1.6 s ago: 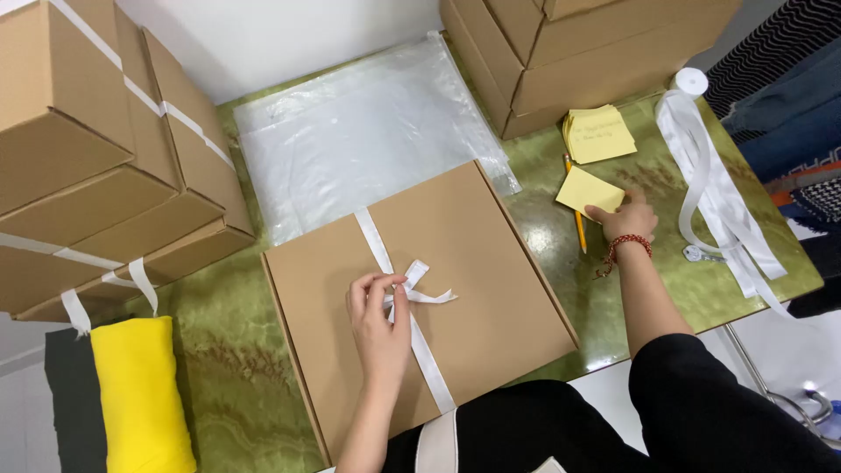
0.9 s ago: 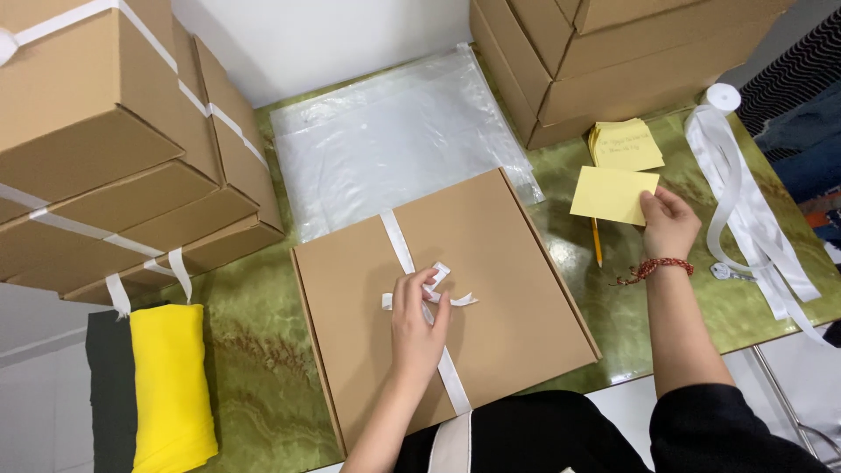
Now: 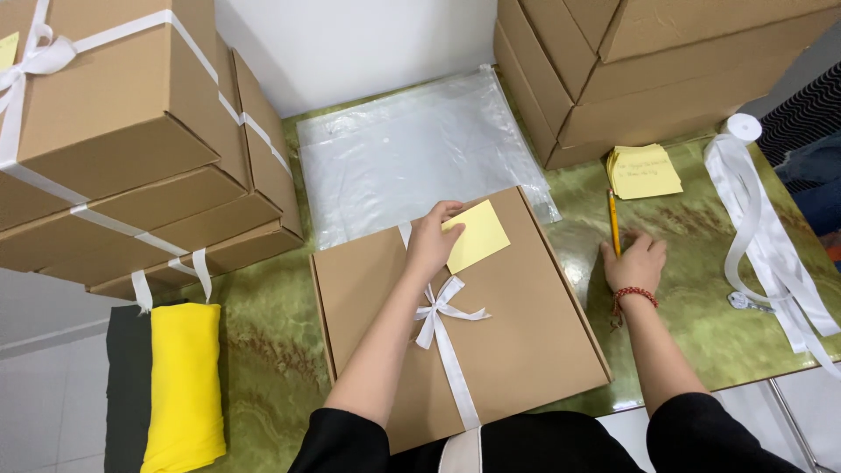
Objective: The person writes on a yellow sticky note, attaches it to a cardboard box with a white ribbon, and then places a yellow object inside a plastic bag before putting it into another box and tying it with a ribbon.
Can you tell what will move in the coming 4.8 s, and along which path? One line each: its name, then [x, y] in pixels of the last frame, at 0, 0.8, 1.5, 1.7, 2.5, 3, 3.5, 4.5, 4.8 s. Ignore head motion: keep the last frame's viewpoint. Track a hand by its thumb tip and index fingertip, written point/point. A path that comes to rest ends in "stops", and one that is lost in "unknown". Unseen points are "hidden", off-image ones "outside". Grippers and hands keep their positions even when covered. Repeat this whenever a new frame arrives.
yellow sticky note pad: [476, 235] [460, 249] stops
yellow pencil: [614, 226] [628, 199] [504, 221] [499, 225] [488, 215] [494, 212] [496, 215] stops
left hand: [462, 227]/[462, 207] [439, 239]/[419, 217] [448, 252]/[417, 216] stops
right hand: [604, 245]/[634, 238] [607, 202]/[614, 214] [462, 200]/[456, 213] [436, 218]/[449, 225] [444, 218]/[454, 235] [454, 219]/[460, 233] [457, 218]/[463, 233] stops

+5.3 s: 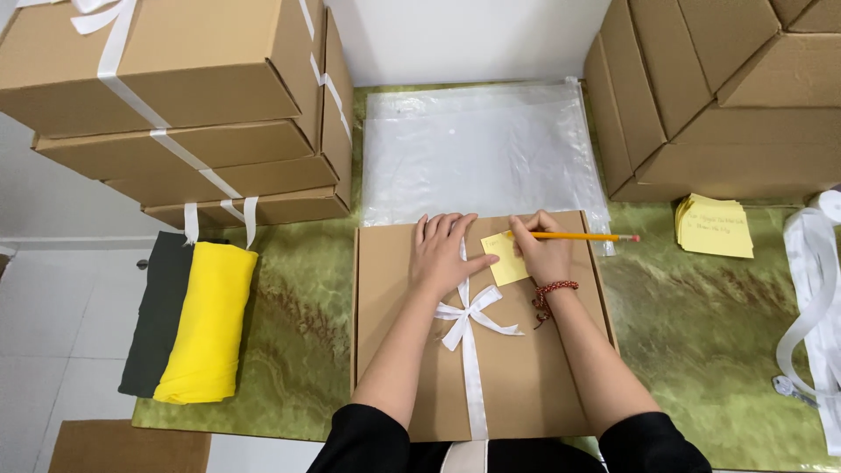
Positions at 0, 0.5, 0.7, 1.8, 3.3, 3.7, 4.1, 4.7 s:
right hand: [512, 220]/[520, 234] [516, 223]/[524, 240] [521, 225]/[526, 238] [525, 225]/[530, 239] [529, 225]/[530, 238] [532, 226]/[532, 239] [533, 217]/[532, 236] [538, 218]/[537, 235]

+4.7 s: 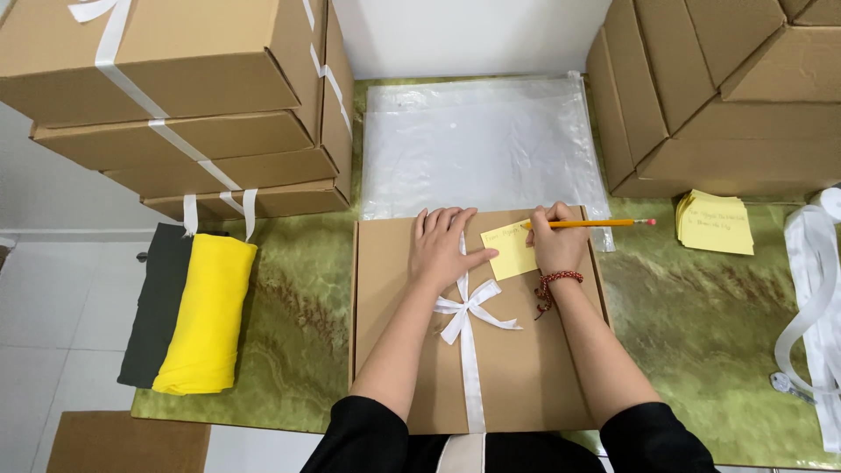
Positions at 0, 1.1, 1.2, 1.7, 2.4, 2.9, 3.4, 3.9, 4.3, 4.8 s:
yellow pencil: [589, 223] [592, 225] [595, 221] [598, 224] [598, 224] [588, 235] [547, 233] [549, 232] [556, 232] [571, 238]
left hand: [496, 255]/[474, 211] [485, 243]/[475, 211] stops
right hand: [539, 213]/[538, 230] [546, 212]/[545, 229] [547, 212]/[546, 229] [553, 210]/[549, 226] [558, 210]/[552, 225] [557, 207]/[550, 226] [509, 234]/[513, 249] [512, 230]/[516, 246] [517, 229]/[520, 244] [526, 223]/[529, 245]

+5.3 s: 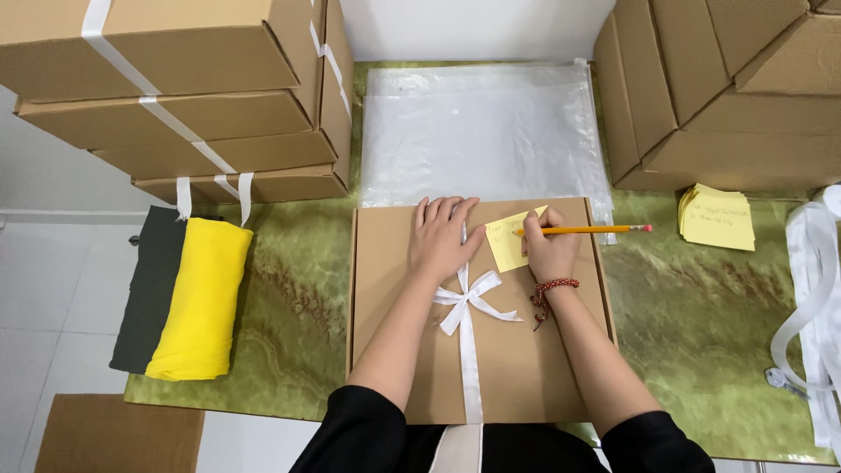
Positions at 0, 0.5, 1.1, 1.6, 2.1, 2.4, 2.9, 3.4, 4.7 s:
yellow sticky note pad: [513, 239] [513, 239] [513, 239] [513, 239] [513, 239] [513, 239] [529, 230] [520, 230] [520, 226]
yellow pencil: [582, 230] [580, 229] [581, 229] [582, 225] [676, 222] [709, 263] [728, 264] stops
left hand: [482, 230]/[475, 202] [490, 230]/[475, 199] [492, 237]/[475, 199] [492, 237]/[476, 200] [491, 238]/[475, 201] [491, 222]/[476, 190] [510, 263]/[497, 213] [514, 260]/[493, 213] [528, 251]/[526, 248]
right hand: [531, 214]/[533, 235] [532, 215]/[534, 235] [535, 216]/[536, 235] [536, 220]/[538, 236] [605, 199]/[601, 217] [675, 273]/[688, 269] [625, 250]/[623, 232] [533, 245]/[551, 220] [546, 236]/[557, 225]

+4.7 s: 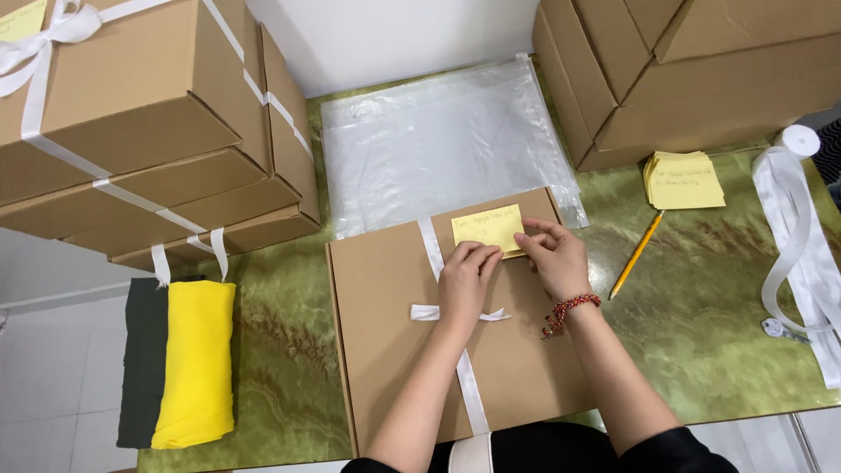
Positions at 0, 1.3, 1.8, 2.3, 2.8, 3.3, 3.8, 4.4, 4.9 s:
yellow sticky note pad: [489, 233] [497, 234] [506, 217] [539, 222] [528, 217] [525, 223] [534, 195] [527, 199] [684, 237]
handwritten yellow sticky note: hidden hidden [507, 217] [540, 222] [529, 218] [525, 224] [538, 230] [585, 259] [571, 259]
left hand: [500, 256]/[498, 253] [497, 251]/[497, 251] [510, 243]/[519, 241] [565, 253]/[565, 257] [554, 243]/[555, 257] [550, 248]/[554, 263] [560, 260]/[564, 268] [594, 290]/[598, 295] [577, 282]/[581, 287]
right hand: [516, 237]/[526, 224] [519, 243]/[526, 228] [543, 235]/[540, 226] [585, 213]/[583, 203] [573, 210]/[565, 222] [569, 205]/[562, 202] [565, 204]/[558, 205] [560, 195]/[559, 205] [692, 235]/[726, 235]

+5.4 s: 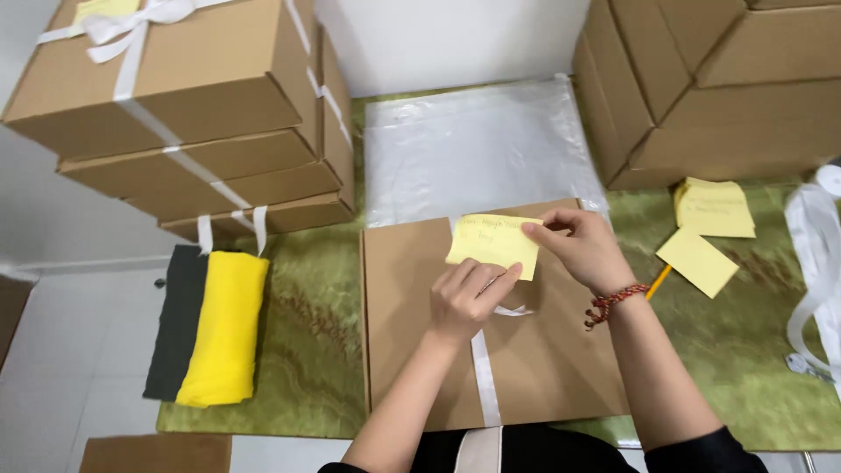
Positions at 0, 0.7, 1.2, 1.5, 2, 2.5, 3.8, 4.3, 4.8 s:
cardboard box with white ribbon bow: [490, 319] [490, 319] [490, 319] [490, 319] [490, 319] [488, 312] [491, 297] [423, 94] outside
handwritten yellow sticky note: [494, 244] [418, 274] [404, 269] [422, 270] [417, 271] [418, 271] [393, 227] outside outside
left hand: [512, 267]/[513, 272] [415, 291]/[378, 256] [426, 294]/[430, 260] [420, 280]/[394, 250] [413, 288]/[382, 265] [402, 303]/[370, 279] [284, 337]/[339, 314] [114, 290]/[154, 227] [137, 144]/[156, 153]
right hand: [529, 230]/[533, 229] [435, 259]/[440, 250] [436, 282]/[416, 246] [432, 271]/[437, 235] [443, 289]/[431, 267] [552, 268]/[583, 228] [642, 315]/[626, 310] [701, 54]/[655, 60] outside

